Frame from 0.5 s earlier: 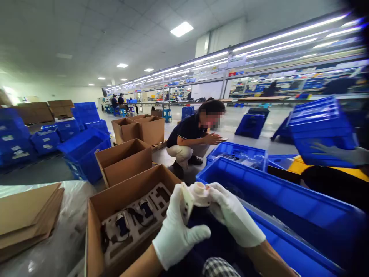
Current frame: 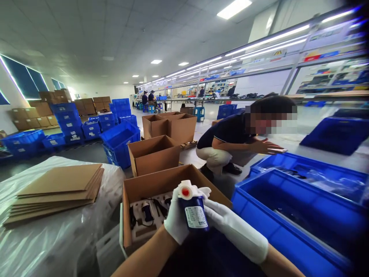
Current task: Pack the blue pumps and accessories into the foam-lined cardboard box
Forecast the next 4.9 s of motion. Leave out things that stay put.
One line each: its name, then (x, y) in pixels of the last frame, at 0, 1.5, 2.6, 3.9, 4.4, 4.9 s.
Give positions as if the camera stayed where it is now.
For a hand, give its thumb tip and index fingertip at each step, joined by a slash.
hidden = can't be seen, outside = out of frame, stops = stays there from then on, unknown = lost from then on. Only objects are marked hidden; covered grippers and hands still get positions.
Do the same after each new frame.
blue pump with white head and black cord: (194, 209) (192, 202) (194, 192) hidden hidden hidden
flat translucent white plastic sheet: (325, 248) (325, 248) (325, 248) (325, 248) (324, 254) (333, 240)
left hand: (184, 182)/(199, 192) (184, 210)/(185, 211) unknown

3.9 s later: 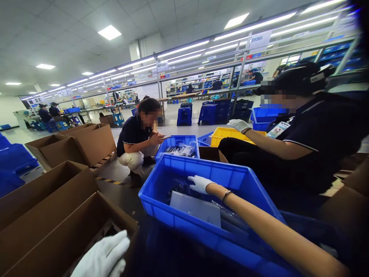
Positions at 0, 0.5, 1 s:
left hand: (126, 251)/(137, 231) (176, 207)/(178, 199) (161, 206)/(161, 192)
right hand: (192, 189)/(190, 181) (202, 212)/(202, 205) (196, 199)/(195, 196)

